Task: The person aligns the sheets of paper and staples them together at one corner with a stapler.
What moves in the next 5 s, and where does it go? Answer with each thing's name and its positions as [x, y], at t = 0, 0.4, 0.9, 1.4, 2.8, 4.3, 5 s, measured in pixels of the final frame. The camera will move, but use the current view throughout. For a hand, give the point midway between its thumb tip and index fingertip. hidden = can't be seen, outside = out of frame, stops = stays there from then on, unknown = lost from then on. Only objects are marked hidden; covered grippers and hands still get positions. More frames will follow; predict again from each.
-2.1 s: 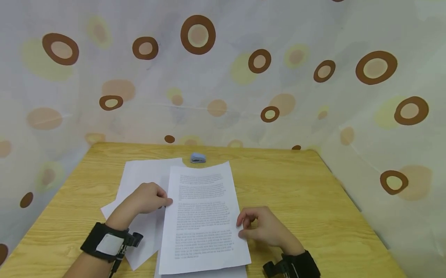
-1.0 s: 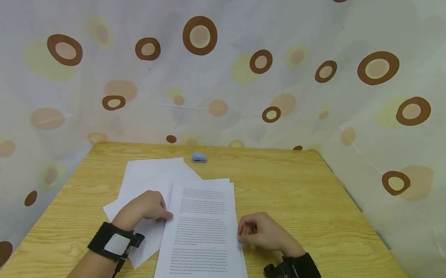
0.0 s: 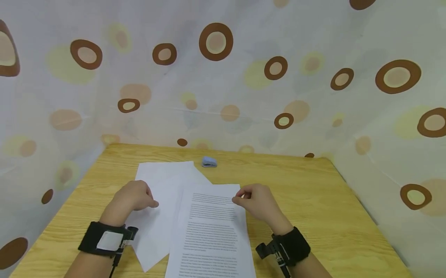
blank white sheet of paper: [167, 211] [167, 211] [167, 211] [167, 211] [165, 205] [167, 193] [169, 183]
left hand: [162, 202] [154, 200] [147, 198] [142, 198] [140, 199] [142, 182] [143, 173]
right hand: [239, 198] [227, 189] [222, 181] [214, 174] [214, 177] [218, 167] [221, 163]

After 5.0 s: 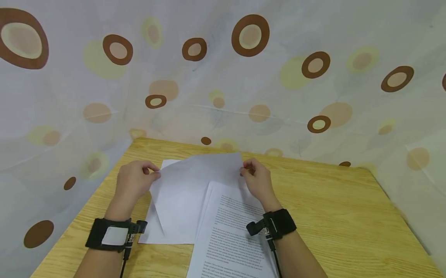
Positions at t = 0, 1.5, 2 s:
blank white sheet of paper: [195, 189] [209, 169] [216, 171]
left hand: [167, 172] [166, 160] [167, 159]
right hand: [246, 167] [262, 156] [277, 149]

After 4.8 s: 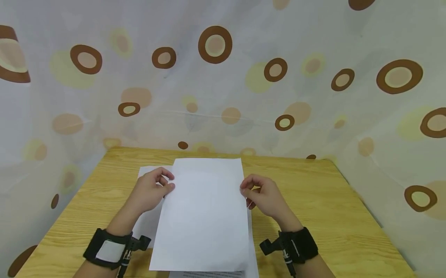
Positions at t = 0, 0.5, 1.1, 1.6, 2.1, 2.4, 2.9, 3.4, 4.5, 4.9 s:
blank white sheet of paper: [204, 211] [207, 218] [211, 226] [213, 231] [214, 236] stops
left hand: [181, 180] [185, 184] [190, 191] [192, 198] [194, 205] [194, 207] [195, 210] [197, 213] [186, 202] [180, 199]
right hand: [246, 188] [248, 195] [251, 203] [251, 208] [251, 213] [249, 216] [249, 218] [248, 217] [244, 205] [241, 202]

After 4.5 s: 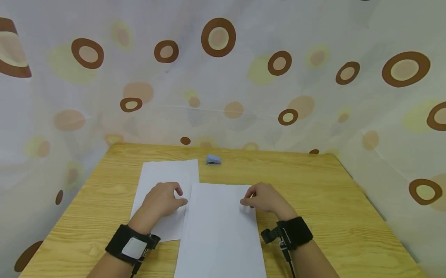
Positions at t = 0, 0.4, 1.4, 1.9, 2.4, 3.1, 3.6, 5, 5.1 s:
blank white sheet of paper: [165, 178] [165, 178] [165, 178] [165, 178] [165, 178] [165, 178] [165, 178] [125, 188] [126, 188]
left hand: [190, 198] [184, 195] [172, 189] [164, 189] [155, 190] [147, 193] [145, 196] [143, 190] [142, 191]
right hand: [248, 201] [245, 197] [233, 186] [224, 184] [211, 183] [202, 185] [198, 185] [196, 178] [196, 178]

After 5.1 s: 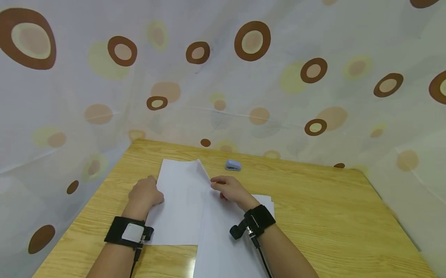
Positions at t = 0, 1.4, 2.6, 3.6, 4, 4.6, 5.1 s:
blank white sheet of paper: [181, 202] [182, 185] [189, 167] [206, 178] [218, 187] [229, 199] [234, 211]
left hand: [163, 191] [165, 167] [165, 154] [182, 167] [192, 173] [202, 181] [208, 188]
right hand: [216, 181] [224, 181] [234, 166] [252, 166] [263, 170] [276, 179] [279, 189]

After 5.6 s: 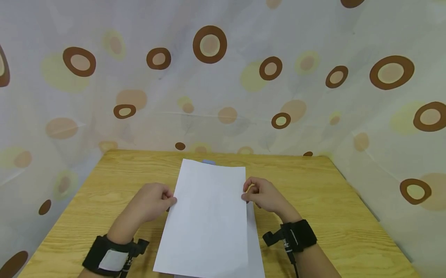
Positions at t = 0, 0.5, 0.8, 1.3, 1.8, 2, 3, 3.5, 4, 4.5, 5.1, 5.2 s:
blank white sheet of paper: [208, 218] [212, 226] [215, 229] [218, 233] stops
left hand: [181, 200] [185, 210] [188, 214] [190, 222] [205, 220] [216, 231] [251, 277] [260, 277] [241, 256] [194, 209] [193, 204] [195, 201]
right hand: [247, 192] [250, 200] [251, 205] [252, 209] [253, 193] [252, 192] [251, 188] [249, 187] [251, 188] [249, 193] stops

